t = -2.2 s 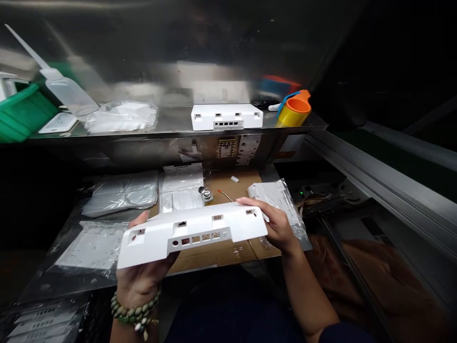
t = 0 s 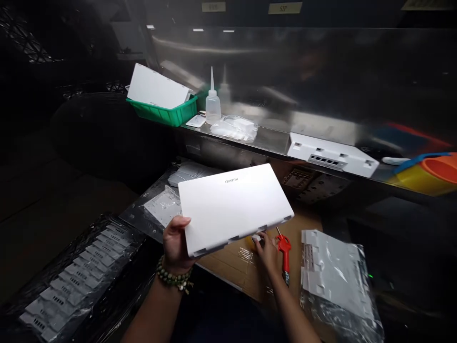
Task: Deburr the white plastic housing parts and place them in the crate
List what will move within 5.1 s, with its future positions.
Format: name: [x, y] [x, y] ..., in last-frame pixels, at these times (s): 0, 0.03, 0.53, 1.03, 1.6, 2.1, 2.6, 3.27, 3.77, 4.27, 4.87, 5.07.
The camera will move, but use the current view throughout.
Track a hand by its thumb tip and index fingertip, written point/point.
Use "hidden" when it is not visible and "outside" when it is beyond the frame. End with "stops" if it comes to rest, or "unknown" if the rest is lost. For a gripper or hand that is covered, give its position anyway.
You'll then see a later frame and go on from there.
white plastic housing: [234, 208] [233, 208] [205, 222] [202, 236] [231, 229] [232, 234] [189, 231] [189, 227] [196, 219] [203, 215] stops
small white sponge pad: [256, 237] [257, 237] hidden hidden hidden hidden [260, 236] [255, 231] [262, 212] [258, 210] [193, 252] [184, 256]
left hand: [190, 215]/[203, 195] [186, 215]/[199, 196] [153, 216]/[167, 202] [163, 231]/[169, 229] [205, 235]/[206, 229] [166, 214]/[192, 214] [160, 232]/[165, 217] [157, 225]/[165, 212] [168, 214]/[181, 205] [176, 207]/[191, 200] [189, 210]/[195, 199] [187, 210]/[196, 200]

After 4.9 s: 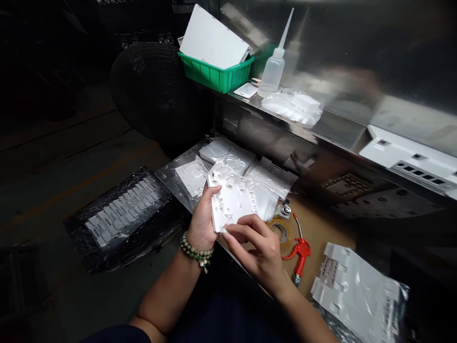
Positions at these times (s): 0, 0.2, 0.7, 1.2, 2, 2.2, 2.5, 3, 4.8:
white plastic housing: [233, 197] [233, 198] [228, 197] [222, 193] [203, 201] [207, 211] [220, 230] [229, 231] [240, 225]
small white sponge pad: [224, 231] [215, 231] [225, 228] [277, 215] [262, 218] [282, 204] [276, 194] [287, 199] hidden
left hand: [224, 186]/[229, 176] [222, 186]/[230, 178] [214, 185]/[223, 176] [186, 185]/[198, 173] [159, 194]/[170, 170] [164, 203]/[173, 179] [178, 216]/[184, 201] [206, 218]/[214, 193] [204, 198]/[228, 187]
right hand: [227, 236]/[223, 229] [226, 237]/[221, 229] [229, 236]/[224, 229] [277, 219]/[276, 216] [274, 224]/[272, 217] [289, 208]/[287, 204] [290, 197]/[287, 192] [290, 202]/[287, 198] unknown

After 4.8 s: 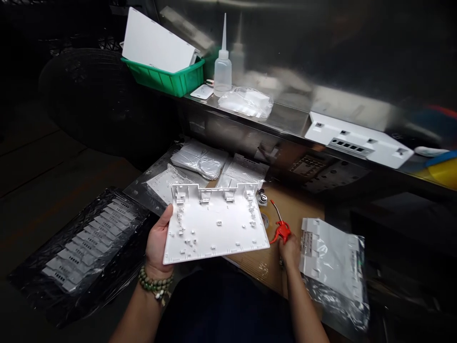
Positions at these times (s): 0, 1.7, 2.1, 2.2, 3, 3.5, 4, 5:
white plastic housing: [216, 223] hidden [180, 237] [204, 238] [296, 260] [254, 232] [245, 223] [244, 214]
red air blow gun: hidden [242, 249] [283, 231] stops
clear plastic bag: [241, 175] [241, 175] [241, 175] [241, 175] [251, 188] [241, 182] stops

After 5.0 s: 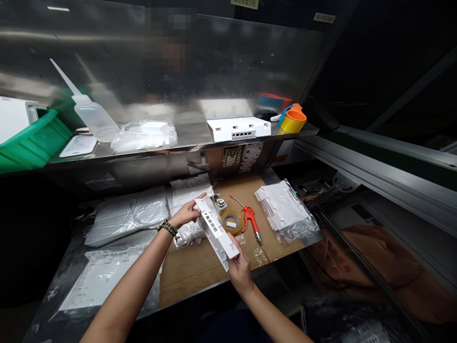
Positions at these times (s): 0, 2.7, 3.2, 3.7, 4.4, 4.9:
white plastic housing: [216, 230] hidden [285, 204] stops
white plastic housing: hidden [347, 206] [252, 244] [247, 246] [223, 278] [174, 293]
clear plastic bag: [191, 212] hidden [292, 210] stops
left hand: [199, 213]/[205, 195] [277, 213]/[256, 187] unknown
right hand: [230, 252]/[230, 234] [419, 217]/[399, 204] [297, 225]/[289, 217] [279, 226]/[274, 216] [258, 243]/[248, 241] [227, 225]/[228, 221]

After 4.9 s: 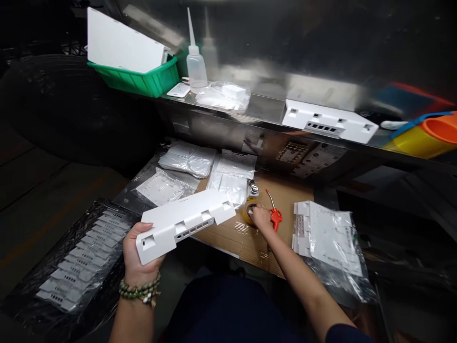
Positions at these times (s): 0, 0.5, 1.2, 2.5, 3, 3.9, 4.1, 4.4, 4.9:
white plastic housing: [186, 223] [183, 214] [189, 211] [190, 212] [192, 212] [200, 209] [199, 215] [206, 225] [207, 230]
small white sponge pad: [251, 210] [255, 189] [230, 194] [205, 219] [197, 229] [198, 278] [288, 218] [274, 212] [267, 211]
left hand: [154, 226]/[155, 210] [153, 219]/[155, 203] [160, 221]/[153, 199] [170, 225]/[165, 203] [174, 225]/[174, 208] [152, 213]/[174, 197] [120, 226]/[167, 199] [122, 231]/[176, 205] [121, 237]/[178, 210]
right hand: [249, 211]/[252, 208] [256, 189]/[255, 189] [232, 198]/[230, 195] [209, 221]/[206, 218] [200, 233]/[197, 228] [201, 280]/[197, 264] [293, 219]/[282, 213] [280, 207]/[271, 209] [268, 212]/[258, 211]

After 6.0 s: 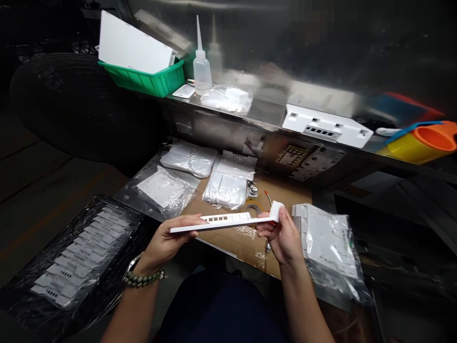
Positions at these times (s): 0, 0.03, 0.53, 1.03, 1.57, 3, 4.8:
white plastic housing: [223, 223] [223, 223] [231, 213] [222, 198] [216, 196] [206, 227] [204, 227]
small white sponge pad: [276, 211] [276, 211] [292, 223] [236, 224] [196, 234] [261, 187] hidden
left hand: [199, 231]/[204, 226] [200, 231]/[204, 226] [176, 199]/[192, 191] [206, 197]/[210, 184] [204, 192]/[188, 175] [170, 223]/[173, 196] [164, 220]/[184, 206]
right hand: [281, 207]/[273, 211] [281, 208]/[272, 212] [300, 219]/[280, 221] [238, 229]/[237, 216] [201, 239]/[198, 231] [266, 190]/[263, 186] unknown

